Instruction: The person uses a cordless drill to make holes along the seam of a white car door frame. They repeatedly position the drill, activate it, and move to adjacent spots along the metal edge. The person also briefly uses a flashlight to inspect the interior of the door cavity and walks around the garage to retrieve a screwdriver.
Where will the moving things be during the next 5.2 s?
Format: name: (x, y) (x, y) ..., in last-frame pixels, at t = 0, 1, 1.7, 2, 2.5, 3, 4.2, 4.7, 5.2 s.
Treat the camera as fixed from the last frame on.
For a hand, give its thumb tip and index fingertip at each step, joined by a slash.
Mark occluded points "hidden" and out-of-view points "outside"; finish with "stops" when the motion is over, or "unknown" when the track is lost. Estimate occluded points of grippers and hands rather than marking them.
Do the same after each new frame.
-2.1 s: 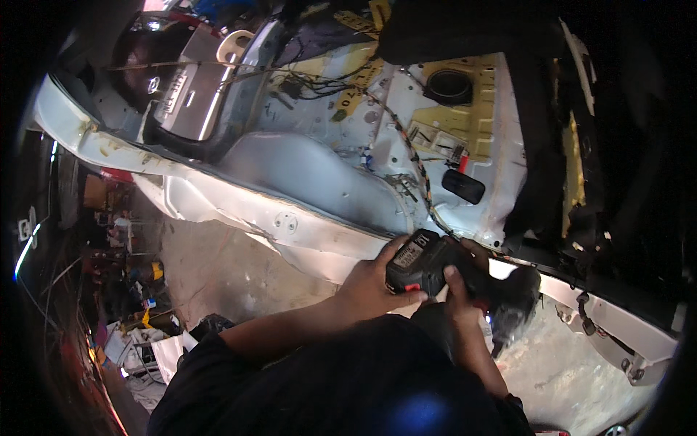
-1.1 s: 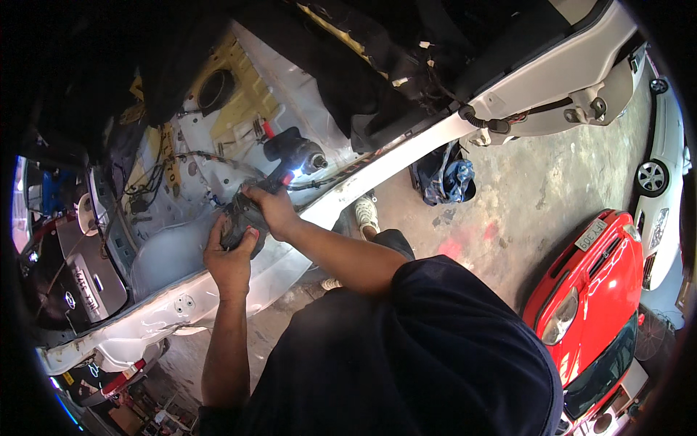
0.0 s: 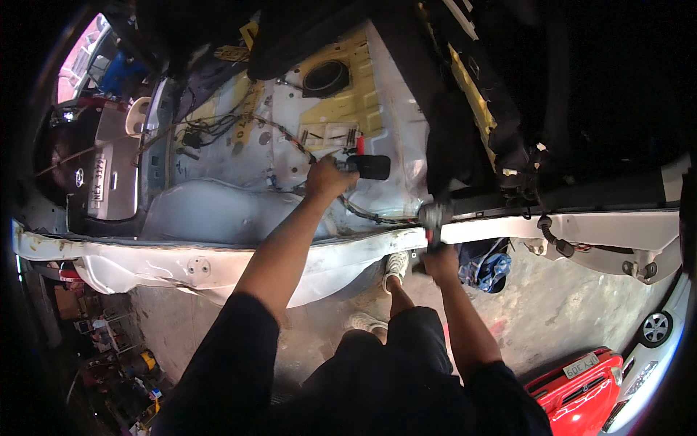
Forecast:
grey cordless impact driver: (436, 223) (384, 343) (392, 369) (388, 363) (381, 362) (383, 374) (375, 417) outside (285, 424)
black battery pack with yellow latch: hidden hidden hidden hidden hidden hidden (409, 435) outside outside
blue patterned bag: (484, 265) (484, 265) (483, 262) (484, 257) (482, 254) (481, 251) hidden hidden (457, 298)
left hand: (354, 175)/(337, 166) (391, 359)/(391, 350) (401, 385)/(396, 379) (395, 379)/(389, 373) (388, 378)/(382, 373) (396, 380)/(389, 376) (383, 435)/(357, 414) outside outside/(253, 424)
right hand: (423, 253)/(432, 252) (408, 366)/(405, 357) (483, 296)/(485, 289) (462, 283)/(460, 279) (461, 268)/(462, 265) (471, 257)/(469, 256) outside/(394, 422) outside outside

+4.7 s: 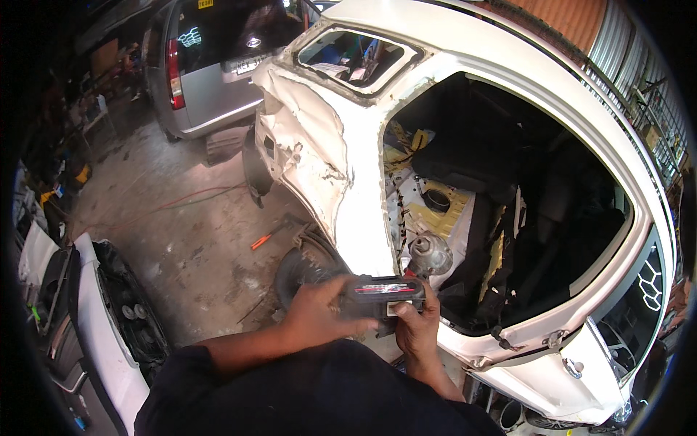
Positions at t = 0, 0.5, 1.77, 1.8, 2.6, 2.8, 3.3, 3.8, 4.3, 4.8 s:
grey cordless impact driver: (426, 265) (429, 248) (370, 176) (371, 175) (403, 202) (389, 234) (355, 251) (352, 238) (346, 179) (360, 165)
black battery pack with yellow latch: (381, 296) (324, 284) (280, 203) (281, 203) (327, 197) (348, 207) (364, 214) (378, 221) (362, 197) hidden
gold step drill bit: hidden hidden (252, 176) (253, 177) (307, 164) (318, 161) (350, 173) (361, 172) (369, 150) (382, 140)
left hand: (372, 329)/(361, 284) (303, 267)/(321, 264) (268, 209)/(292, 182) (270, 209)/(293, 182) (310, 227)/(349, 187) (328, 175)/(345, 170) (358, 154)/(365, 164) (369, 165)/(379, 176) (351, 158)/(366, 165) (359, 157)/(373, 158)
right hand: (394, 310)/(400, 283) (421, 275)/(439, 259) (359, 184)/(358, 174) (361, 183)/(360, 172) (358, 194)/(397, 184) (349, 220)/(364, 213) (339, 242)/(366, 224) (342, 235)/(368, 213) (336, 189)/(370, 176) (346, 174)/(379, 165)

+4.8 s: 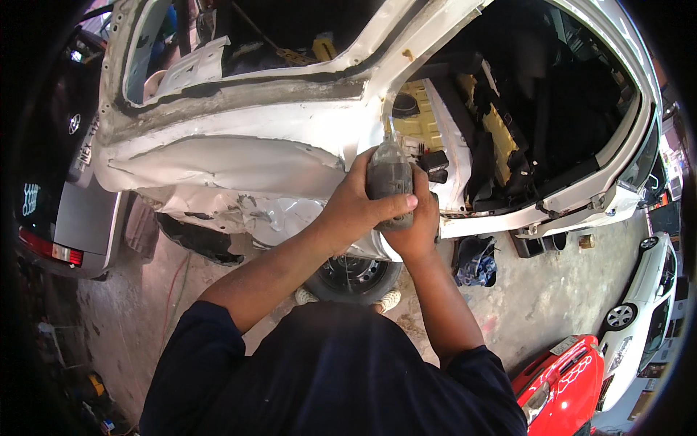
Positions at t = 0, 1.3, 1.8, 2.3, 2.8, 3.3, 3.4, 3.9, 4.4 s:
grey cordless impact driver: (390, 187) (391, 213) (376, 215) (381, 216) (379, 215) (378, 208) (379, 207) (375, 206) (372, 205)
black battery pack with yellow latch: hidden hidden (415, 202) (423, 203) (423, 203) (431, 206) stops
gold step drill bit: (388, 124) (386, 144) (380, 149) (378, 147) (376, 148) (380, 140) (381, 139) (374, 138) (373, 138)
left hand: (413, 200)/(389, 157) (309, 164)/(274, 79) (306, 162)/(272, 79) (303, 157)/(269, 79) (295, 158)/(266, 82) (284, 146)/(272, 79) (279, 147)/(275, 79) (325, 118)/(317, 92) (303, 126)/(304, 95)
right hand: (371, 206)/(408, 164) (375, 208)/(402, 184) (368, 213)/(393, 187) (376, 213)/(397, 187) (374, 213)/(396, 186) (372, 213)/(408, 162) (374, 215)/(409, 162) (379, 209)/(400, 162) (379, 207)/(394, 169)

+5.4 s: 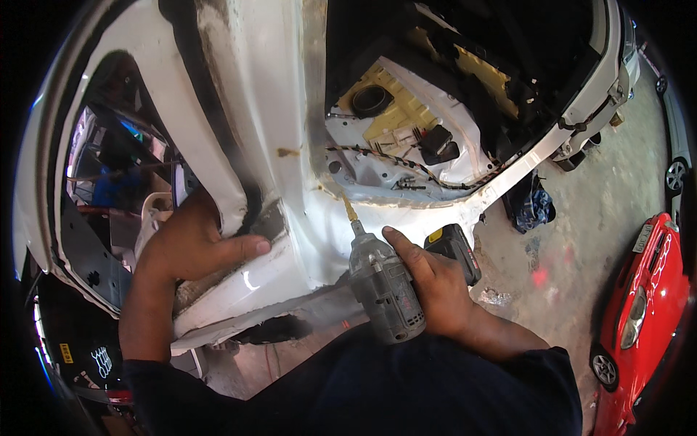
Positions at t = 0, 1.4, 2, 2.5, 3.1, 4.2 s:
grey cordless impact driver: (387, 287) (410, 287) (410, 280) (417, 277) (414, 280) (417, 289)
gold step drill bit: (350, 209) (383, 218) (383, 212) (389, 213) (385, 216) (381, 233)
left hand: (263, 253)/(244, 183) (241, 242)/(219, 180) (226, 242)/(202, 179) (207, 246)/(183, 188) (188, 262)/(171, 215) (184, 304)/(166, 254)
right hand: (396, 287)/(392, 227) (397, 298)/(417, 237) (402, 286)/(415, 230) (409, 283)/(422, 229) (417, 278)/(417, 232) (417, 289)/(413, 242)

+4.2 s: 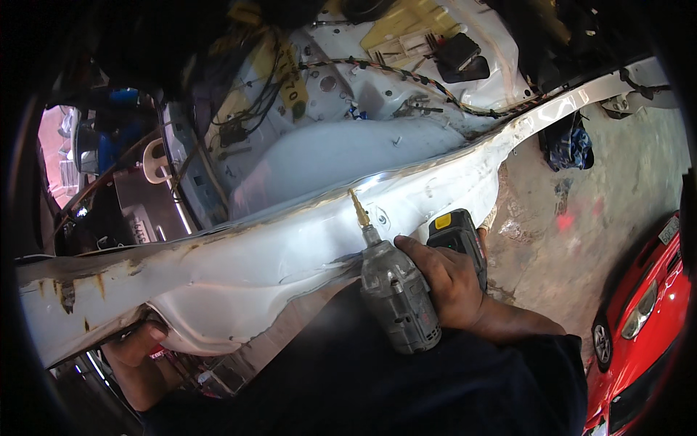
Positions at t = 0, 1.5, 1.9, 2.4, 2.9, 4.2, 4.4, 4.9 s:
grey cordless impact driver: (400, 295) (407, 278) (403, 282) (402, 293) (405, 294) (404, 292) (420, 302) (444, 340)
black battery pack with yellow latch: (457, 240) (456, 231) (459, 232) (458, 229) (459, 228) (469, 234) (474, 244) (495, 309)
gold step drill bit: (359, 210) (355, 195) (355, 198) (356, 213) (358, 214) (354, 210) (368, 221) (407, 274)
left hand: (152, 333)/(128, 278) (133, 295)/(109, 250) (138, 308)/(122, 259) (149, 341)/(134, 282) (149, 346)/(133, 284) (147, 327)/(129, 260) (138, 297)/(117, 242) (148, 261)/(119, 204)
right hand: (404, 286)/(401, 233) (403, 268)/(405, 216) (406, 268)/(402, 220) (409, 273)/(401, 232) (410, 274)/(402, 232) (415, 276)/(402, 230) (425, 285)/(418, 242) (444, 334)/(453, 298)

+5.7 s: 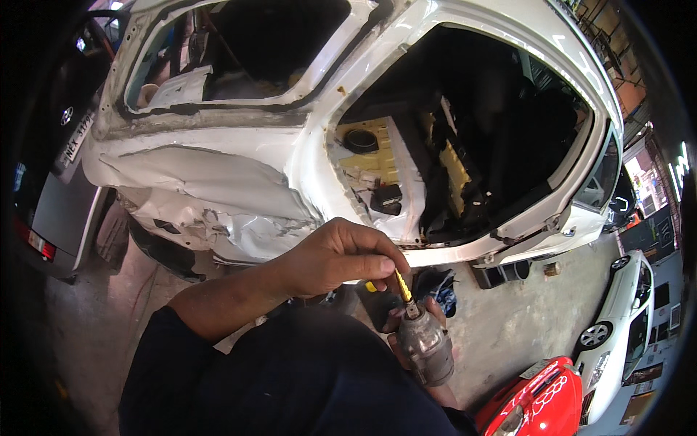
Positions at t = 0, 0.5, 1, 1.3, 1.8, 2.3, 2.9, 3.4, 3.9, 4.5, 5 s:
grey cordless impact driver: (423, 343) (456, 319) (463, 299) (460, 297) (448, 285) (440, 283) (453, 289) (449, 287) (445, 296) (448, 310) (455, 324)
black battery pack with yellow latch: (380, 302) (376, 321) (386, 341) (384, 345) (384, 348) (382, 345) (394, 351) (390, 355) (394, 362) (405, 369) (414, 375)
gold step drill bit: (403, 287) (447, 282) (469, 268) (469, 270) (467, 259) hidden hidden hidden hidden hidden hidden
left hand: (385, 267)/(404, 268) (426, 273)/(444, 271) (444, 270)/(451, 251) (461, 275)/(467, 260) (473, 245)/(466, 253) (480, 261)/(479, 243) (481, 269)/(484, 249) (489, 281)/(493, 261) (509, 293)/(501, 268) (511, 301)/(502, 294) (491, 308)/(494, 299)
right hand: (425, 307)/(395, 310) (431, 340)/(447, 277) (459, 326)/(449, 260) (460, 326)/(443, 257) (459, 313)/(430, 251) (447, 298)/(430, 247) (461, 314)/(448, 256) (453, 290)/(435, 280) (455, 281)/(438, 306) (464, 304)/(441, 305) (473, 329)/(453, 304)

